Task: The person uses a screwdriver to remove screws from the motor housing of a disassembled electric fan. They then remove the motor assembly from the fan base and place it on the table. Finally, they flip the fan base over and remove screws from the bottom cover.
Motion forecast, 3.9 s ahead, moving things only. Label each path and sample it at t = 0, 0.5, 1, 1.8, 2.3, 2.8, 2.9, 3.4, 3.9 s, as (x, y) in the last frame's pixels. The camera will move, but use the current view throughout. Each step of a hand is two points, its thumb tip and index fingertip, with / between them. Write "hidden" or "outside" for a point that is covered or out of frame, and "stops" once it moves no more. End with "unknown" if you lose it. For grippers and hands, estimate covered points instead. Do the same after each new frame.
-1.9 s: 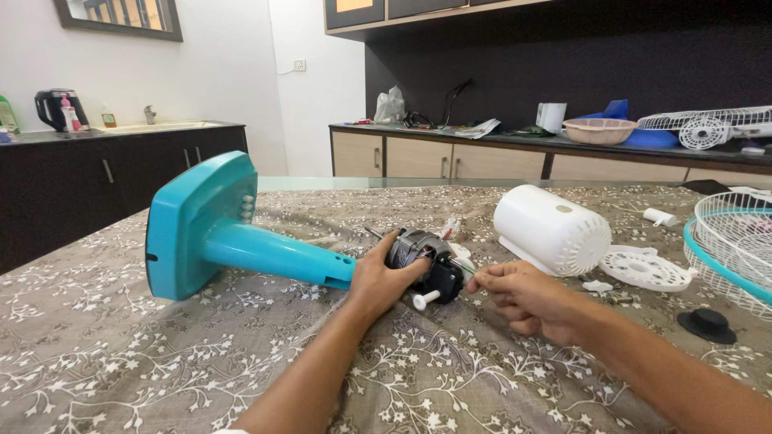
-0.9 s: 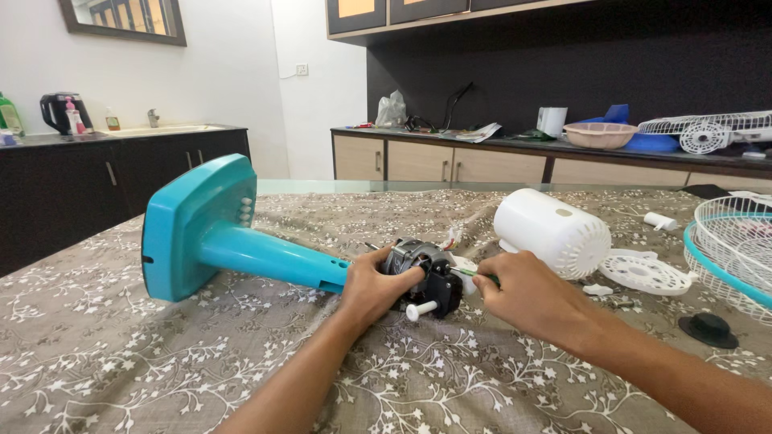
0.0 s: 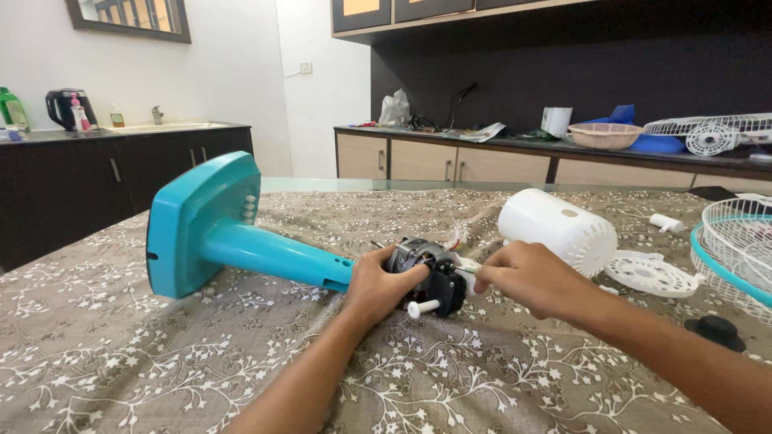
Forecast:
green-handled screwdriver: (470, 271) (468, 266) (462, 265) (542, 275) (545, 305) (566, 314) stops
fan motor assembly: (428, 274) (430, 271) (430, 270) (431, 273) (431, 272) (437, 272) (439, 270) (444, 240) (496, 229)
left hand: (422, 270)/(412, 262) (423, 266)/(410, 258) (423, 266)/(409, 261) (427, 274)/(400, 237) (435, 302)/(399, 235) (447, 299)/(409, 235) (450, 298)/(412, 230) (465, 266)/(417, 202) (443, 277)/(409, 217)
right hand: (485, 277)/(489, 294) (480, 272)/(481, 291) (495, 294)/(498, 289) (533, 286)/(538, 271) (520, 289)/(540, 285) (442, 325)/(448, 241) (444, 318)/(449, 236) (458, 280)/(474, 220) (542, 236)/(518, 233)

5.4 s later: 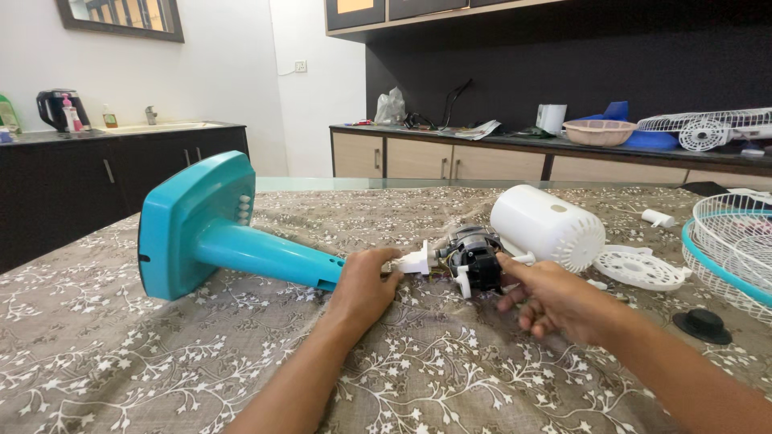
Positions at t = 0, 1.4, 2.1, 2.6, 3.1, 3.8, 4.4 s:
fan motor assembly: (470, 258) (473, 260) (471, 259) (472, 257) (473, 260) (486, 255) (463, 267)
turquoise fan base with black bottom: (212, 239) (212, 239) (212, 238) (209, 237) (224, 237) stops
left hand: (400, 275)/(400, 254) (406, 267)/(397, 245) (348, 293)/(364, 252) (349, 299)/(354, 259) (371, 282)/(376, 238) (369, 311)/(384, 282) (371, 299)/(381, 238)
right hand: (498, 256)/(496, 288) (511, 263)/(514, 264) (485, 266)/(504, 253) (465, 284)/(496, 256) (463, 300)/(498, 253) (485, 267)/(501, 260) (453, 303)/(488, 257)

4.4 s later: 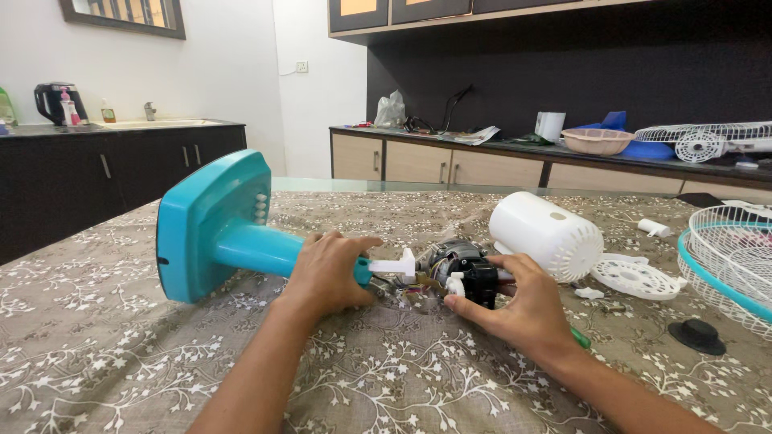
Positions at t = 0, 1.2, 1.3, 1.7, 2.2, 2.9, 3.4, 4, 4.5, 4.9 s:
fan motor assembly: (462, 270) (475, 265) (475, 267) (472, 269) (467, 269) (466, 269) (469, 265) (465, 270) (468, 258) (469, 249)
turquoise fan base with black bottom: (228, 239) (242, 235) (242, 235) (245, 237) (243, 238) (237, 239) (238, 239) (238, 242) (245, 240) (244, 241)
left hand: (370, 300)/(380, 240) (394, 281)/(400, 229) (397, 279)/(402, 231) (396, 292)/(404, 252) (397, 286)/(407, 254) (381, 272)/(408, 254) (387, 269)/(410, 250) (387, 273)/(408, 247) (389, 270)/(399, 247) (391, 276)/(395, 249)
right hand: (452, 306)/(487, 261) (465, 297)/(505, 255) (464, 296)/(503, 255) (459, 316)/(494, 261) (493, 268)/(494, 268) (523, 307)/(531, 289) (474, 296)/(495, 239) (442, 314)/(475, 239) (458, 299)/(476, 234) (465, 284)/(477, 224)

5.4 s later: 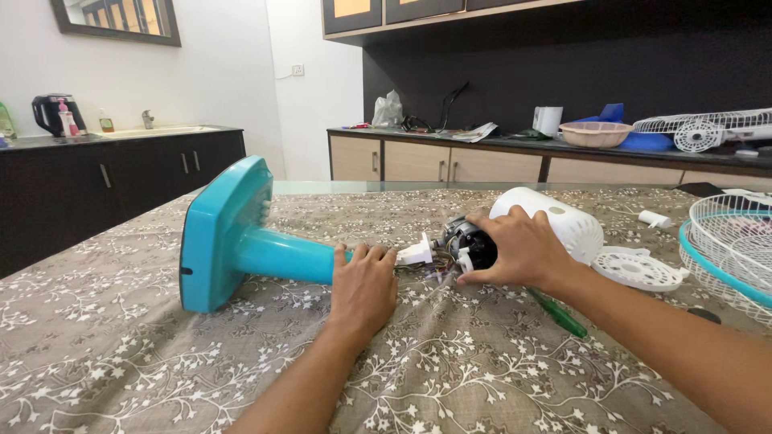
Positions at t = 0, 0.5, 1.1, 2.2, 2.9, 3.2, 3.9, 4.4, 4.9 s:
green-handled screwdriver: (556, 313) (556, 313) (556, 313) (556, 313) (556, 313) (568, 311) (557, 263) (549, 225) (545, 239)
turquoise fan base with black bottom: (240, 246) (232, 244) (261, 231) (470, 220) (410, 233) (428, 246) (448, 258) (432, 255) (439, 256)
left hand: (389, 278)/(391, 249) (318, 212)/(311, 194) (270, 210)/(239, 169) (433, 231)/(412, 188) (342, 191)/(329, 196) (376, 202)/(352, 200) (397, 232)/(388, 209) (372, 214)/(367, 198) (383, 214)/(370, 199)
right hand: (464, 286)/(473, 221) (478, 277)/(462, 240) (452, 262)/(451, 227) (493, 235)/(486, 218) (540, 293)/(554, 284) (551, 305)/(565, 294) (515, 258)/(515, 255) (516, 226)/(505, 232) (511, 223)/(519, 234)

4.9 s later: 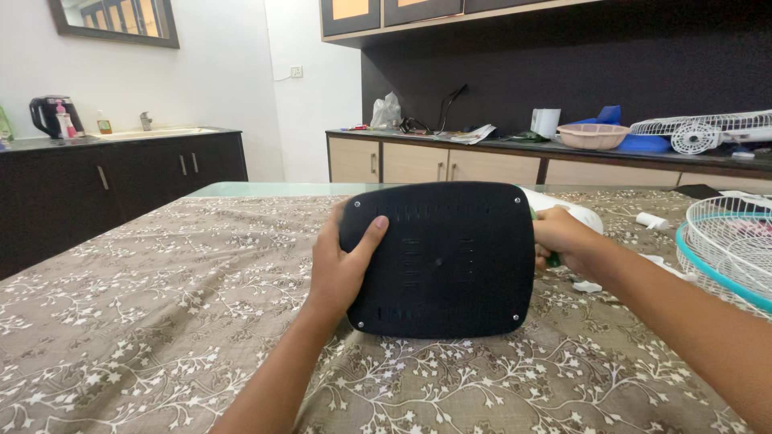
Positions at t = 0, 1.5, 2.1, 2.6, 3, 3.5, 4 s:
green-handled screwdriver: (544, 245) (575, 220) (575, 184) (575, 193) (573, 189) (575, 190) (566, 194)
left hand: (382, 220)/(370, 204) (413, 229)/(375, 193) (420, 234)/(385, 194) stops
right hand: (510, 228)/(517, 238) (554, 214)/(556, 208) (546, 193)/(554, 192) (544, 200)/(549, 196) (548, 201)/(552, 192) (548, 195)/(564, 197) (555, 181)/(574, 193)

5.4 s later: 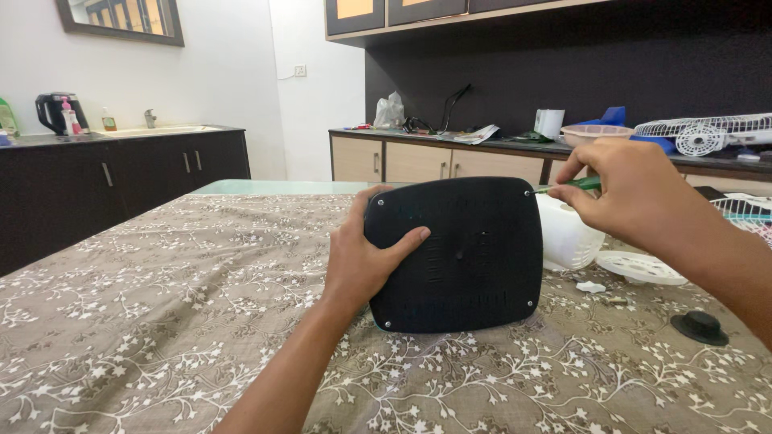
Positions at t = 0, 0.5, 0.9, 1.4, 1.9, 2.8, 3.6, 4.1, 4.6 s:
right hand: (547, 194)/(560, 185) (562, 199)/(581, 197) (571, 178)/(598, 192) (552, 205)/(568, 184) (561, 191)/(582, 199) (553, 199)/(558, 177) (552, 198)/(557, 174) (575, 210)/(570, 200) (539, 204)/(552, 203)

